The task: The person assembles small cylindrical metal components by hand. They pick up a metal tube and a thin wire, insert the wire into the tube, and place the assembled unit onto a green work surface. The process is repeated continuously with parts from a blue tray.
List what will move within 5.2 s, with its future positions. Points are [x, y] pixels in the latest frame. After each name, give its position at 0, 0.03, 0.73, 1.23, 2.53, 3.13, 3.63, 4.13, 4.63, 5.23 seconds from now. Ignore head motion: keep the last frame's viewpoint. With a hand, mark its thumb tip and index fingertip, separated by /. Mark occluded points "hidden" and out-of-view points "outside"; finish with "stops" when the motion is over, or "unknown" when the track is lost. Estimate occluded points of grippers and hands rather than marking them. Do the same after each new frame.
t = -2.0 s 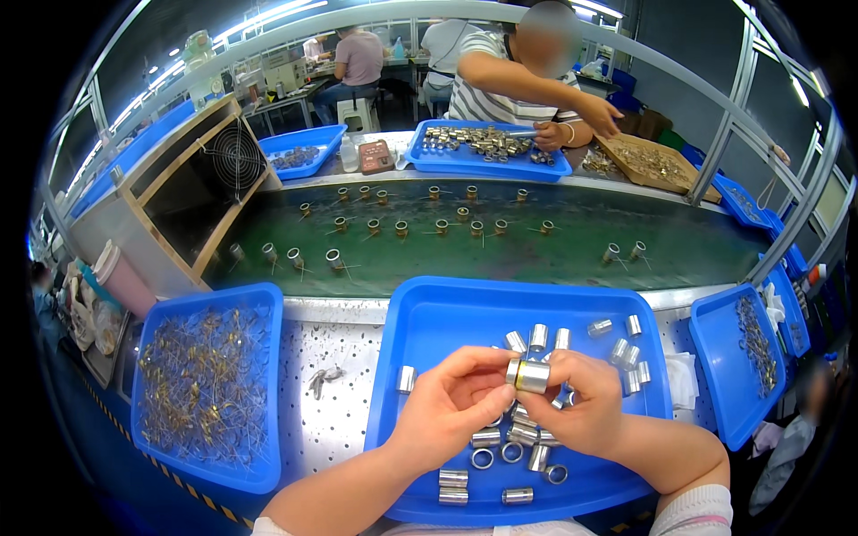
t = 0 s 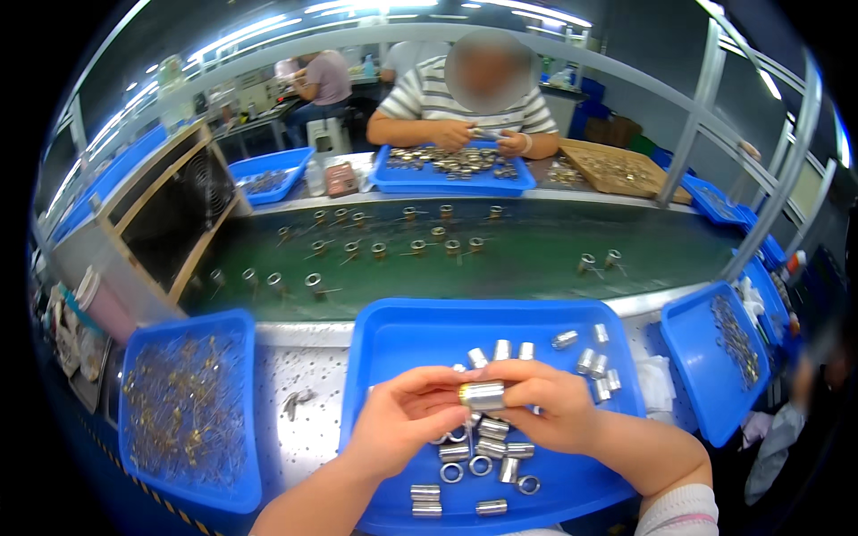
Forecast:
silver metal tube: [483, 395] [483, 396] [479, 368] [561, 356] hidden [559, 349] stops
brass ring with wire leads: [464, 395] [461, 396] [441, 374] [256, 369] hidden hidden hidden hidden hidden hidden
silver metal tube: [586, 263] [586, 263] [586, 263] [586, 263] [483, 371] [489, 391] [491, 393] [492, 402] [499, 403] [496, 388]
brass ring with wire leads: [585, 267] [585, 267] [585, 267] [585, 267] [476, 374] [481, 392] [485, 394] [488, 402] [487, 404] [480, 391]
left hand: [464, 414]/[465, 377] [461, 413]/[462, 377] [446, 384]/[448, 359] [262, 385]/[254, 357] [465, 387]/[466, 365] [478, 417]/[470, 380] [474, 412]/[473, 375] [480, 421]/[482, 384] [482, 424]/[484, 383] [477, 406]/[481, 373]
right hand: [497, 412]/[503, 403] [496, 411]/[502, 402] [496, 370]/[497, 359] [572, 340]/[568, 337] [500, 382]/[493, 374] [498, 407]/[504, 400] [499, 416]/[505, 400] [497, 417]/[508, 407] [505, 415]/[511, 408] [502, 401]/[508, 391]

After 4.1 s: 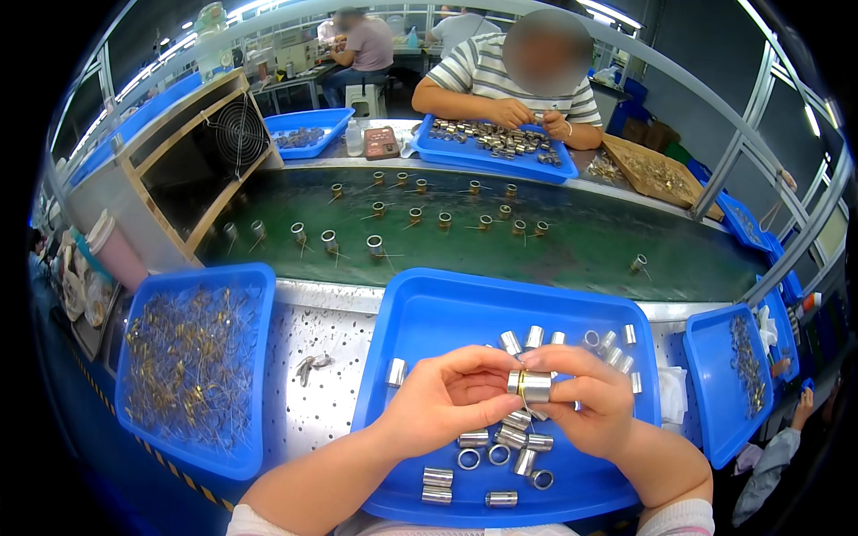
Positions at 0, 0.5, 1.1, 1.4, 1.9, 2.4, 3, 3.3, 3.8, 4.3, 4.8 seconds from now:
silver metal tube: [530, 386] [537, 388] [534, 371] [558, 358] [592, 360] hidden hidden hidden hidden hidden hidden
brass ring with wire leads: [521, 385] [521, 387] [512, 372] [524, 355] hidden hidden hidden hidden hidden hidden hidden
silver metal tube: [638, 263] [638, 263] [638, 263] [638, 263] [638, 263] [644, 263] [526, 325] [518, 357] [524, 371] [528, 386] [527, 381]
brass ring with wire leads: [635, 267] [635, 267] [635, 267] [635, 267] hidden hidden [516, 331] [508, 359] [516, 371] [522, 386] [520, 381]
left hand: [513, 404]/[519, 365] [515, 408]/[521, 364] [510, 388]/[516, 353] [517, 378]/[522, 346] [252, 319]/[253, 292] [471, 418]/[484, 404] [481, 347]/[491, 336] [494, 365]/[496, 349] [505, 394]/[504, 356] [509, 394]/[503, 383] [506, 393]/[503, 372]
right hand: [528, 402]/[543, 393] [537, 400]/[546, 394] [535, 385]/[543, 376] [560, 371]/[568, 364] [593, 345]/[594, 337] [645, 264]/[648, 261] [545, 337]/[536, 326] [533, 373]/[531, 357] [533, 385]/[532, 373] [542, 377]/[535, 391] [540, 388]/[538, 390]

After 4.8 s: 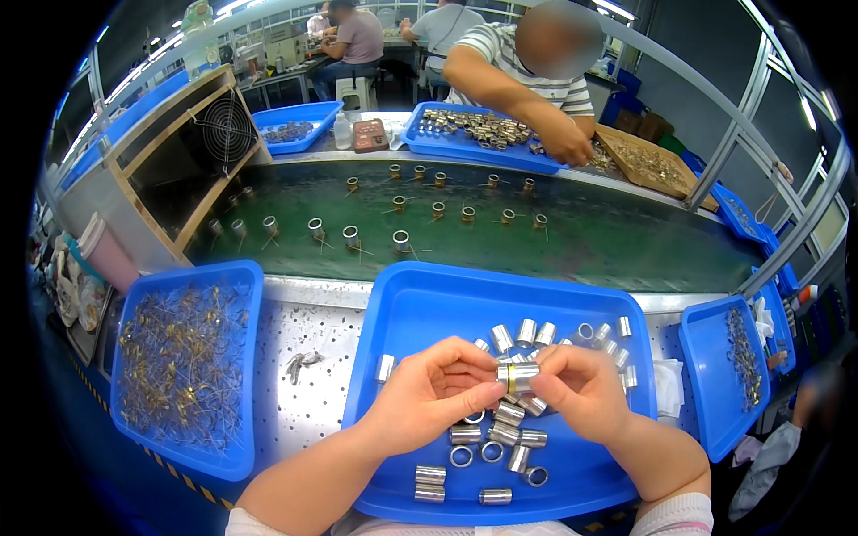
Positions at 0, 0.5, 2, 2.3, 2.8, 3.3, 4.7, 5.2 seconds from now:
silver metal tube: [519, 377] [516, 372] [518, 386] [527, 369] [523, 359] hidden hidden hidden
brass ring with wire leads: [511, 378] [507, 373] [496, 388] [492, 374] hidden hidden hidden hidden
silver metal tube: [401, 241] [401, 241] [401, 241] [401, 241] [401, 241] hidden [497, 369] [497, 379]
brass ring with wire leads: [402, 248] [402, 248] [402, 248] [402, 248] [402, 248] hidden [489, 369] [487, 377]
left hand: [496, 390]/[494, 368] [497, 392]/[495, 357] [497, 407]/[505, 362] [497, 388]/[499, 353] [285, 366]/[284, 341] [452, 366]/[455, 356] [482, 390]/[480, 353] [483, 397]/[485, 360]
right hand: [532, 384]/[530, 386] [522, 396]/[529, 379] [515, 405]/[531, 391] [528, 383]/[542, 372] [528, 349]/[530, 337] [512, 284]/[507, 274] [510, 375]/[512, 374] [502, 403]/[519, 390]

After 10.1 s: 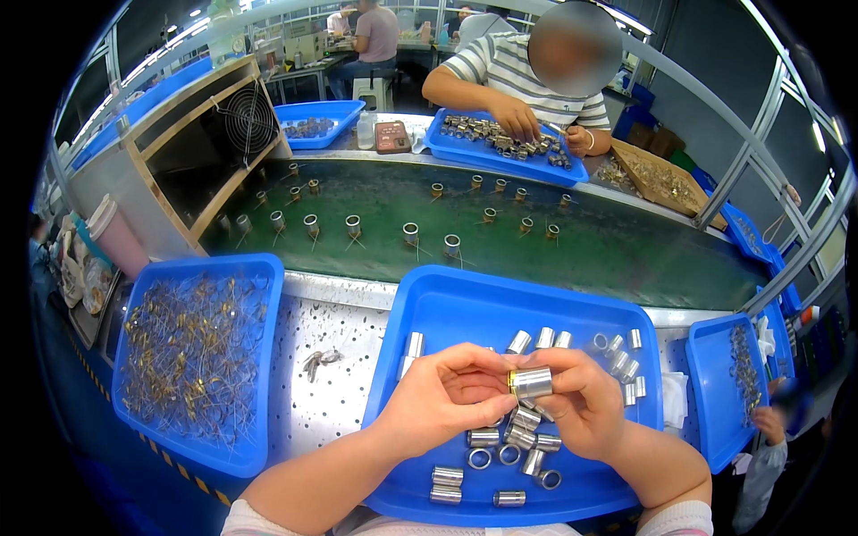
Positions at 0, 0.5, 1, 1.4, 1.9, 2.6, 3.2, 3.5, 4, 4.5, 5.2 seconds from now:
silver metal tube: [532, 382] [529, 377] [533, 376] [535, 378] [529, 379] [526, 378] [525, 380] [526, 379] [529, 369] [426, 306] [426, 306]
brass ring with wire leads: [512, 383] [509, 380] [512, 381] [514, 383] [509, 382] [508, 382] [507, 383] [508, 382] [502, 378] [498, 363] [500, 365]
left hand: [512, 403]/[513, 367] [513, 402]/[509, 362] [516, 404]/[509, 364] [515, 404]/[509, 366] [514, 404]/[508, 365] [510, 404]/[502, 365] [509, 407]/[502, 364] [508, 407]/[503, 364] [502, 400]/[495, 361] [491, 383]/[491, 350] [489, 387]/[489, 358]
right hand: [535, 398]/[546, 386] [540, 392]/[545, 380] [545, 391]/[552, 385] [547, 392]/[553, 386] [543, 398]/[544, 386] [539, 393]/[543, 384] [540, 394]/[541, 383] [542, 392]/[542, 381] [544, 377]/[544, 370] [526, 345]/[525, 334] [523, 377]/[495, 372]

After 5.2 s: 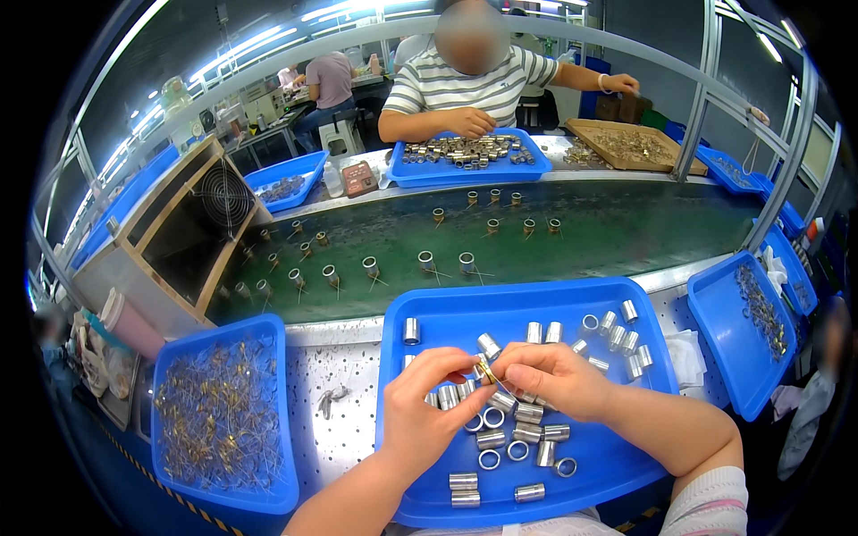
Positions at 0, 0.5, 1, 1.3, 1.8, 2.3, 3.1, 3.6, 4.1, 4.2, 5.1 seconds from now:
brass ring with wire leads: [485, 368] [489, 373] [485, 378] [501, 359] [677, 269] [738, 282] hidden hidden hidden hidden hidden
silver metal tube: [466, 263] [466, 263] [466, 263] [466, 263] [466, 263] [466, 263] [491, 258] [488, 358] [501, 370] [505, 371] [503, 377]
brass ring with wire leads: [468, 269] [468, 269] [468, 269] [468, 269] [468, 269] [468, 269] [489, 263] [481, 362] [495, 373] stops
left hand: [482, 391]/[473, 364] [486, 393]/[477, 364] [487, 399]/[478, 365] [486, 397]/[477, 351] [468, 394]/[462, 363] [483, 391]/[477, 370] [485, 380]/[492, 372] [479, 367]/[483, 354] [496, 400]/[490, 365] stops
right hand: [507, 374]/[483, 375] [503, 379]/[479, 377] [500, 380]/[481, 379] [511, 366]/[499, 366] [686, 284]/[679, 278] [740, 288]/[740, 282] [499, 254]/[503, 250] [521, 366]/[515, 354] [524, 386]/[516, 376] [525, 387]/[519, 378] [521, 403]/[526, 387]

